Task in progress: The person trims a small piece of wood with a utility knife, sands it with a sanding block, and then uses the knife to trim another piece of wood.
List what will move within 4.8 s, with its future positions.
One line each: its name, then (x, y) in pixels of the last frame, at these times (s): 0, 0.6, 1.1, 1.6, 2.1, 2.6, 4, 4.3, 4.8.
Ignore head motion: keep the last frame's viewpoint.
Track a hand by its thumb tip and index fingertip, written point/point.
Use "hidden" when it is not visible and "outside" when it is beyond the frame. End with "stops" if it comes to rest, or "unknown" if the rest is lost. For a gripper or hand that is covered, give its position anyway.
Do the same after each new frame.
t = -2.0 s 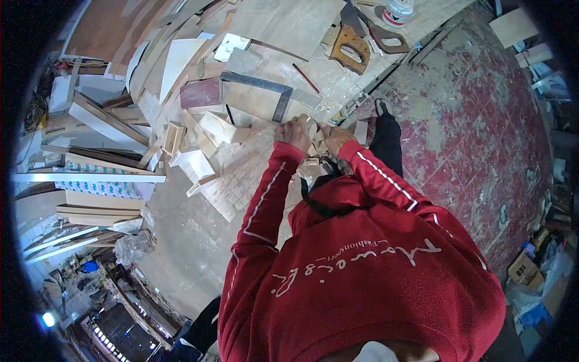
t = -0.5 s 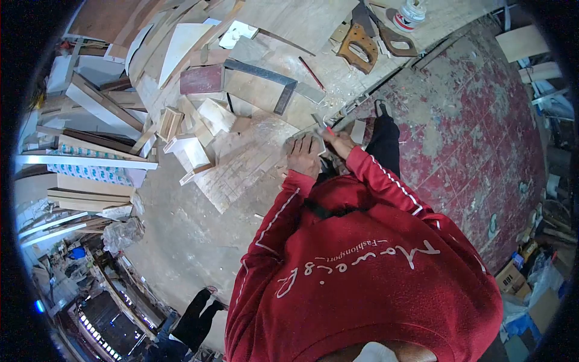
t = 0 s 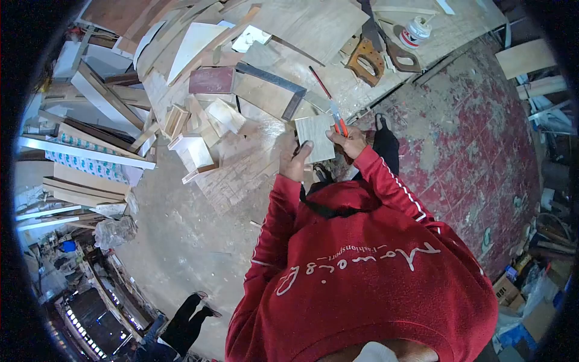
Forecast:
small rectangular plywood piece: (316, 138) (319, 132) (336, 124) (320, 124) (317, 125) (313, 126) (299, 108) (295, 99) (258, 123)
orange-red utility knife: (340, 125) (350, 117) (347, 118) (351, 115) (354, 113) (337, 130) (338, 109) (336, 101) (292, 110)
wooden corner assembly with pale top: (227, 117) (227, 117) (227, 117) (227, 117) (227, 117) (227, 117) (233, 114) (246, 121) (264, 138)
left hand: (311, 146)/(305, 131) (314, 143)/(313, 129) (321, 142)/(313, 120) (315, 142)/(312, 121) (305, 137)/(306, 127) (302, 124)/(302, 118) (228, 117)/(229, 118) (246, 129)/(244, 125) (268, 145)/(263, 141)
right hand: (329, 133)/(335, 139) (333, 122)/(336, 123) (338, 119)/(330, 121) (334, 114)/(334, 110) (332, 121)/(332, 114) (327, 134)/(322, 122) (317, 114)/(325, 116) (313, 109)/(320, 110) (275, 120)/(280, 114)

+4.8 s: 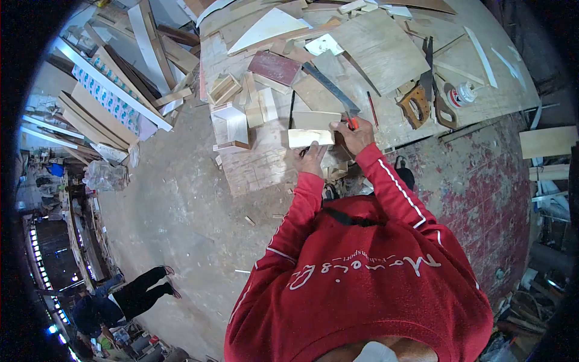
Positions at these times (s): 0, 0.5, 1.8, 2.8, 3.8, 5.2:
small rectangular plywood piece: (317, 121) (311, 128) (306, 124) (321, 103) (348, 124) (305, 127)
orange-red utility knife: (352, 122) (341, 130) (347, 134) (370, 107) (389, 117) (361, 95)
left hand: (312, 146)/(307, 140) (306, 156)/(306, 152) (289, 132)/(293, 122) (305, 114)/(308, 108) (343, 118)/(343, 107) (298, 123)/(296, 115)
right hand: (335, 125)/(339, 122) (330, 134)/(334, 124) (330, 141)/(334, 131) (350, 109)/(350, 110) (362, 119)/(366, 122) (358, 95)/(362, 96)

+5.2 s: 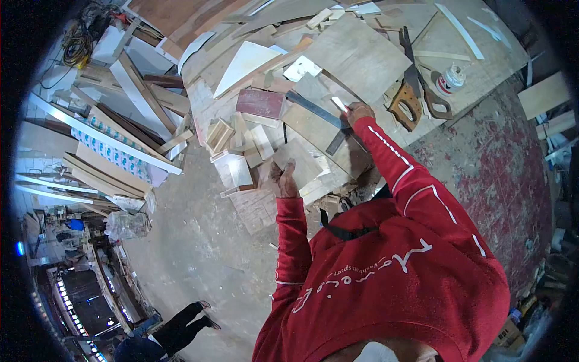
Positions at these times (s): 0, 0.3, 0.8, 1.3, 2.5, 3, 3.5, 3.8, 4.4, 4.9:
small rectangular plywood piece: (298, 163) (294, 146) (300, 126) (256, 155) (277, 128) (345, 122) (370, 128) (392, 130) (383, 103) (364, 103)
maroon sanding block: (260, 103) (260, 103) (260, 103) (257, 104) (305, 97) (377, 118) (399, 137) (419, 124) (414, 125) (398, 126)
left hand: (290, 161)/(287, 153) (288, 144)/(282, 136) (294, 121)/(290, 116) (260, 151)/(261, 149) (267, 123)/(266, 116) (353, 114)/(339, 99) (371, 119)/(358, 106) (398, 118)/(389, 102) (393, 97)/(384, 79) (371, 92)/(362, 77)
right hand: (346, 111)/(351, 111) (328, 112)/(335, 115) (318, 123)/(316, 125) (279, 109)/(282, 96) (325, 117)/(327, 105) (391, 141)/(386, 112) (411, 152)/(400, 134) (433, 137)/(416, 125) (423, 151)/(418, 121) (410, 145)/(405, 115)

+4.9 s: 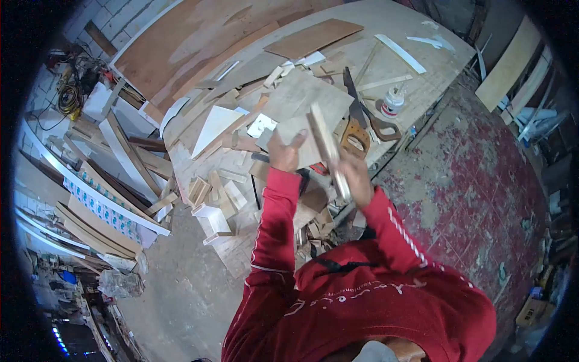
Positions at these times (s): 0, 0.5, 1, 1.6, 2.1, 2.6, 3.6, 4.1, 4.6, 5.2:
small rectangular plywood piece: (299, 141) (279, 136) (300, 139) (319, 146) (328, 144) (316, 151) (304, 155) (311, 163) (314, 170) (250, 193)
maroon sanding block: (328, 152) (360, 179) (361, 174) (351, 155) (360, 150) (348, 167) (326, 173) (321, 153) (317, 126) (303, 155)
left hand: (303, 131)/(295, 121) (275, 130)/(259, 123) (297, 142)/(288, 130) (322, 146)/(314, 138) (326, 145)/(319, 135) (313, 145)/(313, 136) (297, 148)/(305, 142) (303, 150)/(308, 141) (303, 156)/(306, 150) (246, 193)/(250, 176)
right hand: (335, 163)/(332, 141) (368, 186)/(361, 173) (373, 180)/(361, 166) (357, 164)/(348, 149) (364, 156)/(354, 146) (357, 185)/(350, 158) (335, 201)/(338, 170) (328, 180)/(331, 153) (323, 144)/(327, 128) (311, 153)/(301, 157)

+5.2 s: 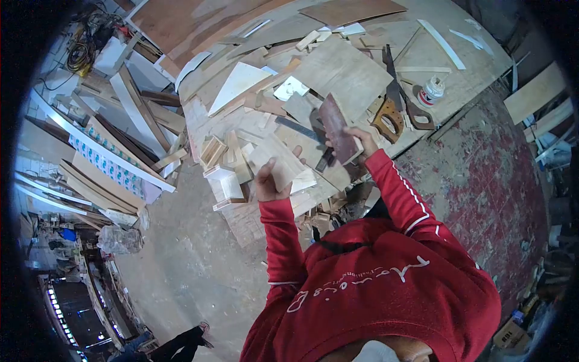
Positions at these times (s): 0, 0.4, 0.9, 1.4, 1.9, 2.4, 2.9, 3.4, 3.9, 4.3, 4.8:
small rectangular plywood piece: (277, 162) (261, 164) (284, 167) (296, 172) (295, 172) (287, 174) stops
wooden corner assembly with pale top: (303, 181) (303, 181) (303, 181) (297, 184) (295, 187) stops
maroon sanding block: (338, 129) (294, 128) (289, 131) stops
left hand: (274, 163)/(279, 144) (256, 166)/(263, 149) (278, 179)/(275, 168) (285, 180)/(291, 173) (283, 179)/(289, 173) (273, 188)/(274, 179) (276, 184)/(276, 177) (280, 183)/(279, 180) (280, 183)/(280, 179) (280, 182)/(281, 176) (280, 182)/(280, 174)
right hand: (347, 128)/(334, 130) (300, 128)/(299, 130) (299, 139)/(306, 132) (313, 172)/(309, 163) (309, 174)/(307, 168) (307, 174)/(308, 168) (310, 173)/(310, 169) stops

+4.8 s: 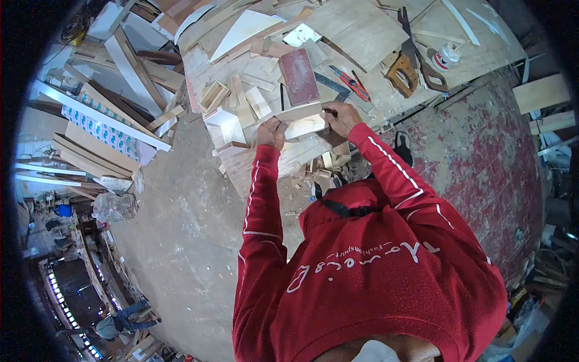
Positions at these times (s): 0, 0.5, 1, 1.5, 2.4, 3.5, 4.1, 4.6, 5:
small rectangular plywood piece: (299, 112) (298, 112) (298, 112) (298, 111) (260, 107) (335, 127) (341, 126) (341, 124) (328, 130)
wooden corner assembly with pale top: (304, 127) (305, 127) (305, 127) (305, 126) (300, 112) (289, 105) stops
left hand: (288, 124)/(288, 116) (287, 124)/(288, 116) (288, 124)/(289, 114) (287, 125)/(288, 114) (260, 128)/(256, 118) (327, 138)/(326, 128) (337, 132)/(333, 129) (334, 128)/(329, 123) (312, 134)/(312, 125)
right hand: (325, 114)/(323, 109) (325, 115)/(323, 109) (324, 114)/(323, 109) (324, 115)/(322, 108) (315, 126)/(316, 109) (364, 106)/(366, 108) (368, 95)/(370, 91) (359, 94)/(364, 85) (360, 96)/(357, 97)

